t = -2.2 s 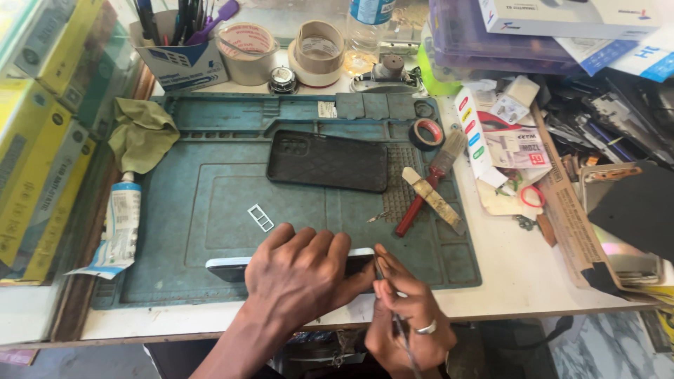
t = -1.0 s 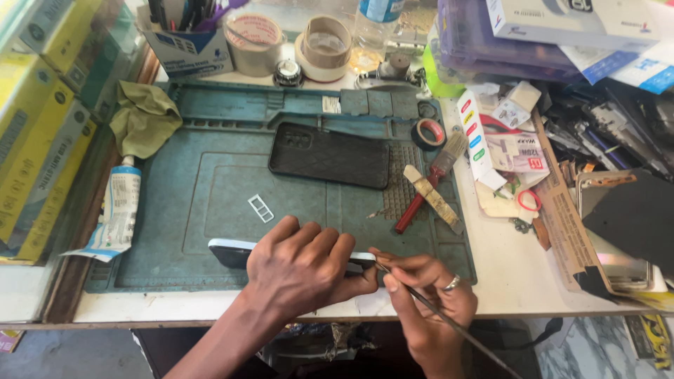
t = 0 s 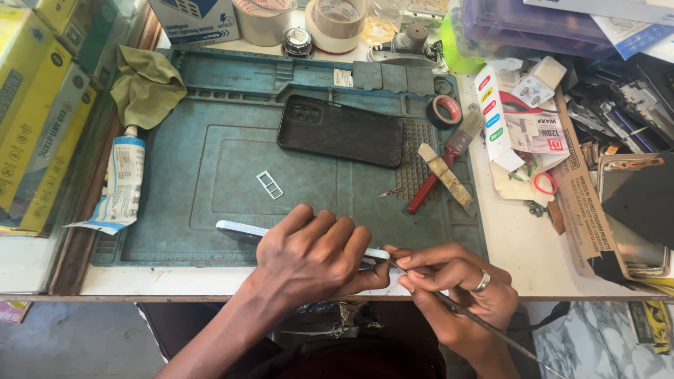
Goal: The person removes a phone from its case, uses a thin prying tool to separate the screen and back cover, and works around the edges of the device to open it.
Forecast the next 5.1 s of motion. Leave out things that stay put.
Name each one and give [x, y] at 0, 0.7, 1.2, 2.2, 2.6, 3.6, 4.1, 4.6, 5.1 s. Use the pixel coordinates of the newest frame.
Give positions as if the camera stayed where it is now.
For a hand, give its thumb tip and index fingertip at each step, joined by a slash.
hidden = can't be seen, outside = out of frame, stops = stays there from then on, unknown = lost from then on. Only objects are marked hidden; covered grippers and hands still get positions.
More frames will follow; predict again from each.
smartphone with light blue frame: [302, 245] [303, 240] [304, 237] [304, 237] [306, 235] [304, 233] [311, 230] [302, 235] [302, 232]
thin metal prying tool: [469, 315] [480, 318] [435, 322] [481, 311] [453, 311] [487, 243] [424, 332] [431, 327] [437, 323]
left hand: [395, 261]/[334, 253] [395, 260]/[336, 251] [394, 261]/[339, 243] [391, 254]/[338, 246] [396, 257]/[340, 243] [390, 259]/[340, 242] [391, 252]/[345, 232] [389, 241]/[338, 240] [389, 242]/[338, 238]
right hand: [409, 281]/[419, 287] [405, 269]/[430, 287] [390, 259]/[407, 276] [416, 275]/[441, 287] [403, 267]/[420, 284] [404, 256]/[425, 253] [389, 238]/[404, 260] [514, 308]/[488, 311] outside/[588, 326]

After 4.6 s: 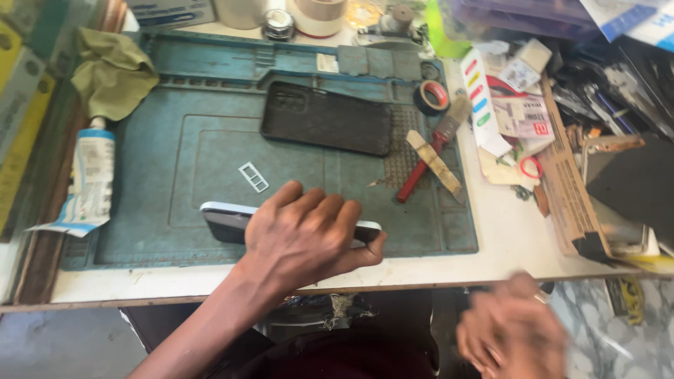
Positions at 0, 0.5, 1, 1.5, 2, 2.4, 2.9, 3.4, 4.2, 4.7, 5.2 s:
smartphone with light blue frame: [291, 228] [290, 226] [287, 228] [283, 229] [287, 230] [286, 230] [286, 227] [285, 246] [283, 226] [281, 219] [283, 217]
thin metal prying tool: [425, 316] [430, 311] [435, 307] [434, 314] [417, 320] [406, 317] [400, 294] [400, 334] [447, 269] [432, 232] [450, 200]
left hand: [380, 231]/[328, 232] [379, 232]/[328, 230] [386, 240]/[324, 234] [385, 241]/[319, 241] [382, 232]/[326, 233] [378, 236]/[329, 228] [374, 234]/[328, 223] [381, 252]/[319, 259] [374, 214]/[326, 221] [360, 192]/[325, 208] [368, 209]/[326, 215]
right hand: [505, 292]/[479, 296] [620, 356]/[578, 307] [400, 270]/[406, 263] [394, 279]/[403, 280] [387, 267]/[400, 281] [381, 254]/[392, 274] [377, 233]/[386, 255] [380, 304]/[379, 282] [390, 229]/[395, 219] [374, 197]/[385, 202] [391, 203]/[395, 202]

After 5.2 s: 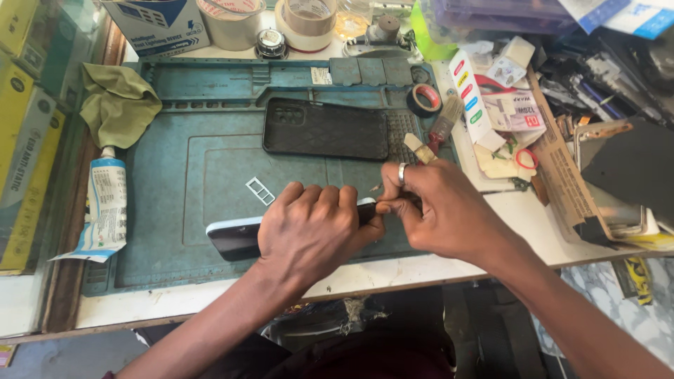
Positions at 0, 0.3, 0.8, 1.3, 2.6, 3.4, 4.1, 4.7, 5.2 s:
smartphone with light blue frame: [292, 227] [294, 230] [293, 236] [299, 235] [300, 231] [293, 241] [289, 233] [294, 233] [305, 212]
thin metal prying tool: [451, 197] [454, 227] [452, 265] [476, 272] [412, 224] [388, 226] [358, 221] [344, 211] [333, 204]
left hand: [372, 212]/[333, 222] [377, 226]/[334, 231] [383, 235]/[334, 236] [383, 239]/[338, 236] [301, 234]/[260, 229] [301, 237]/[268, 225] [289, 231]/[254, 215] [290, 229]/[260, 230] [274, 236]/[251, 223]
right hand: [394, 205]/[399, 203] [393, 228]/[398, 219] [394, 243]/[399, 232] [397, 246]/[396, 239] [342, 225]/[332, 223] [312, 237]/[309, 232] [280, 232]/[281, 227] [282, 223]/[268, 221] [273, 231]/[254, 220]

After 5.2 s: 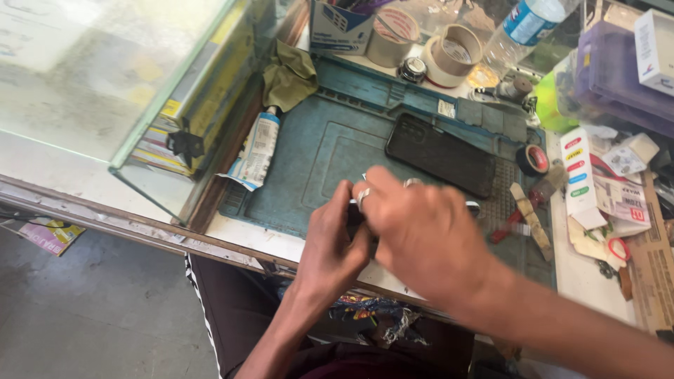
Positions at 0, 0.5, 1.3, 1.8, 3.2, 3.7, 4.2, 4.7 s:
smartphone with light blue frame: [405, 216] [377, 207] [424, 218] [414, 203] [435, 239] [429, 224] [426, 230] [420, 190]
thin metal prying tool: [448, 215] hidden hidden hidden [574, 269] hidden hidden hidden
left hand: [369, 226]/[356, 208] [401, 216]/[389, 178] [465, 227]/[416, 200] [450, 201]/[450, 171] [462, 243]/[476, 217] [451, 236]/[467, 204] [466, 274]/[463, 219] [374, 125]/[432, 116]
right hand: [382, 220]/[372, 204] [419, 196]/[421, 190] [467, 209]/[489, 218] [451, 190]/[457, 196] [494, 232]/[516, 246] [479, 214]/[500, 222] [473, 229]/[485, 221] [402, 235]/[450, 186]

